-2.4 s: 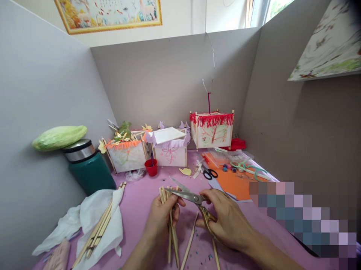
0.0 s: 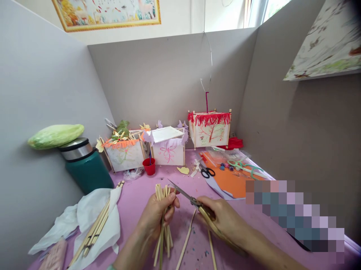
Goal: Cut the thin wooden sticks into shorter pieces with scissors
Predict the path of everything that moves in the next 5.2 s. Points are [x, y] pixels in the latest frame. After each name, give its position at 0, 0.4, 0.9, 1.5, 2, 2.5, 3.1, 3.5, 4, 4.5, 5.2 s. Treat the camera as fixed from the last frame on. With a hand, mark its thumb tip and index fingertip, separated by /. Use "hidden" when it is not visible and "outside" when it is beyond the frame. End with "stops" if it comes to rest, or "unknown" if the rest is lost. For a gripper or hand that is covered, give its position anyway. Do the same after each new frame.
gold-handled scissors: [201, 206] [200, 203] [199, 202] [199, 203] [205, 194] [207, 193] [207, 193] [207, 193] [207, 193] [205, 194] [209, 176]
bundle of thin wooden sticks: [164, 221] [164, 221] [164, 220] [163, 220] [162, 219] [164, 216] [165, 202] [165, 202] [165, 203] [164, 203] [164, 208]
left hand: [177, 193]/[176, 197] [177, 190]/[178, 205] [173, 188]/[173, 189] [175, 190]/[174, 194] [171, 184]/[172, 195] [174, 186]/[174, 192] [172, 189]/[171, 186] [172, 187]/[172, 186] [172, 186]/[172, 186] [171, 187]/[171, 185] [168, 185]/[170, 183]
right hand: [201, 212]/[199, 216] [208, 211]/[197, 200] [204, 208]/[196, 200] [206, 210]/[198, 205] [210, 203]/[203, 190] [213, 200]/[207, 197] [258, 190]/[265, 181] [268, 206]/[277, 189] [268, 206]/[280, 195] [224, 197]/[219, 195] [212, 189]/[211, 180]

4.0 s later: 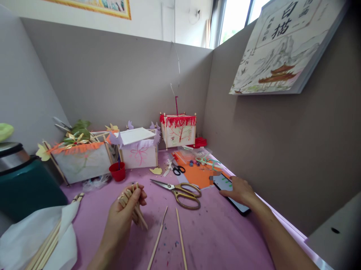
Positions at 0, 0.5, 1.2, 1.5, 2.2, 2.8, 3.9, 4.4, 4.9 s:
gold-handled scissors: [175, 189] [174, 190] [176, 172] [171, 187] [164, 197] [167, 200] [166, 198] [168, 200] [172, 190]
bundle of thin wooden sticks: [134, 207] [132, 207] [132, 212] [134, 221] [131, 223] [131, 223] [131, 224] [132, 224] [134, 219]
left hand: [141, 188]/[142, 188] [140, 189]/[141, 188] [137, 187]/[140, 185] [144, 189]/[147, 187] [146, 190]/[145, 206] [145, 190]/[148, 190] [145, 190]/[144, 195] [145, 191]/[145, 200] [143, 189]/[148, 185]
right hand: [222, 190]/[230, 181] [191, 190]/[187, 189] [180, 184]/[180, 177] [168, 202]/[168, 186] [162, 215]/[166, 196] [163, 210]/[169, 208] [164, 210]/[167, 199] [165, 208]/[170, 203] [169, 199]/[174, 193]

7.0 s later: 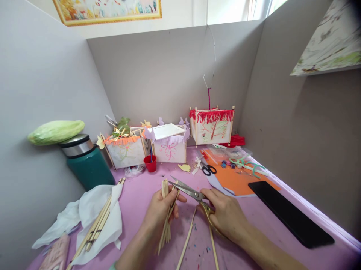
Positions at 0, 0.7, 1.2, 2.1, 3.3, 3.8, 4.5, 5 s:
left hand: [181, 186]/[181, 197] [179, 187]/[177, 194] [179, 188]/[177, 194] [178, 188]/[180, 200] [177, 187]/[181, 201] [177, 188]/[182, 201] [177, 186]/[178, 185] [176, 185]/[176, 200]

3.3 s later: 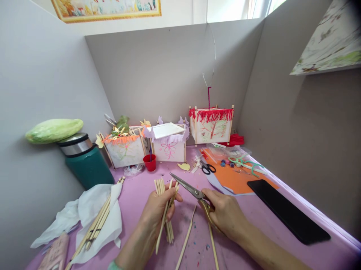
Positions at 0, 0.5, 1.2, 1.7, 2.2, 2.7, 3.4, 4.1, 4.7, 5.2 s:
left hand: [176, 186]/[181, 199] [177, 187]/[181, 199] [177, 185]/[178, 184] [176, 184]/[176, 198] [178, 187]/[177, 191] [175, 184]/[179, 194] [176, 184]/[177, 185] [175, 184]/[175, 187] [173, 184]/[174, 181] [176, 183]/[174, 182]
right hand: [205, 202]/[201, 199] [206, 202]/[200, 195] [206, 196]/[202, 191] [209, 199]/[201, 191] [207, 199]/[202, 193] [206, 201]/[199, 193] [208, 201]/[201, 195] [206, 203]/[200, 195] [206, 204]/[203, 207] [206, 201]/[199, 194]

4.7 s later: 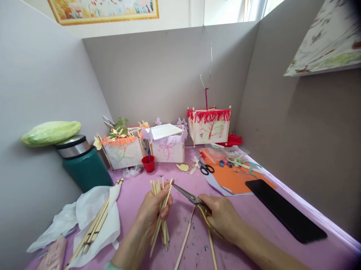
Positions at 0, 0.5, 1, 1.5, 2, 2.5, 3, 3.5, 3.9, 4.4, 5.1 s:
gold-handled scissors: [199, 202] [201, 197] [202, 198] [201, 198] [200, 198] [201, 198] [206, 189] [202, 196] [201, 198] stops
left hand: [172, 185]/[173, 182] [175, 184]/[173, 183] [174, 186]/[173, 182] [173, 185]/[172, 183] [172, 183]/[170, 182] [172, 184]/[172, 181] [173, 185]/[175, 182] [174, 186]/[172, 187] [174, 186]/[171, 190] [173, 186]/[171, 183] [174, 187]/[173, 187]
right hand: [204, 205]/[202, 208] [205, 201]/[198, 194] [205, 203]/[203, 205] [205, 202]/[201, 201] [205, 202]/[198, 195] [205, 202]/[201, 203] [208, 193]/[205, 193] [207, 200]/[199, 193] [205, 201]/[198, 193] [205, 201]/[199, 200] [204, 203]/[200, 202]

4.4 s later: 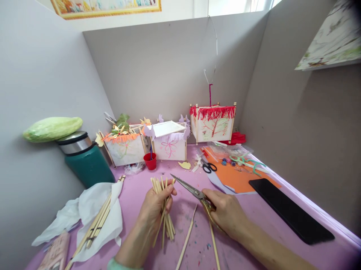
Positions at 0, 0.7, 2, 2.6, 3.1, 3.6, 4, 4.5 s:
gold-handled scissors: [202, 198] [202, 198] [214, 195] [214, 195] [214, 195] [214, 195] [214, 195] [212, 193]
bundle of thin wooden sticks: [164, 209] [163, 210] [166, 208] [166, 208] [165, 206] [165, 205] [182, 206] [167, 212]
single thin wooden stick: [213, 236] [213, 236] [213, 236] [213, 236] [213, 236] [213, 236] [208, 240] [180, 214]
left hand: [175, 184]/[173, 181] [176, 186]/[175, 185] [172, 185]/[173, 180] [173, 187]/[174, 178] [174, 187]/[177, 176] [175, 185]/[176, 182] [189, 211]/[188, 216] [183, 191]/[185, 190]

